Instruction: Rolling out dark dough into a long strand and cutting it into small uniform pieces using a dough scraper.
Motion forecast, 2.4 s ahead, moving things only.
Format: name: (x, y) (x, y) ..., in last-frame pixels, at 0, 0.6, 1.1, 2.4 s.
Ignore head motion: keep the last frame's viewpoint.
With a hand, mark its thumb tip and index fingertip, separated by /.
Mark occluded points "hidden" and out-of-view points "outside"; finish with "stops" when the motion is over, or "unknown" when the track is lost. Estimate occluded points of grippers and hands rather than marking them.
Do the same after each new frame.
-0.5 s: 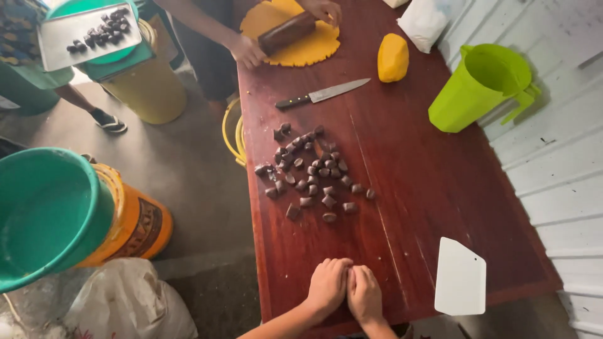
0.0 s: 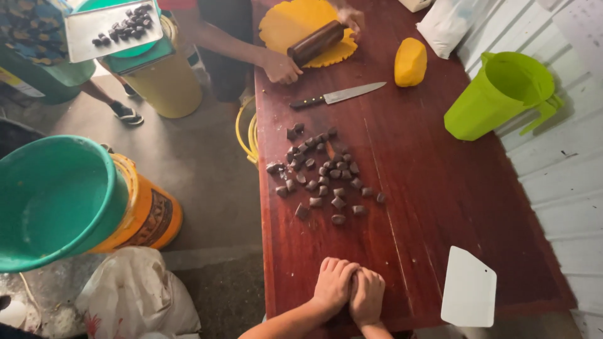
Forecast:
dark brown dough lump: (353, 282) (350, 285) (348, 288) (351, 296)
left hand: (356, 277)/(358, 265) (351, 281)/(353, 270) (350, 284)/(352, 272) (351, 300)/(357, 281)
right hand: (352, 279)/(354, 267) (350, 279)/(353, 270) (346, 281)/(352, 271) (346, 308)/(359, 280)

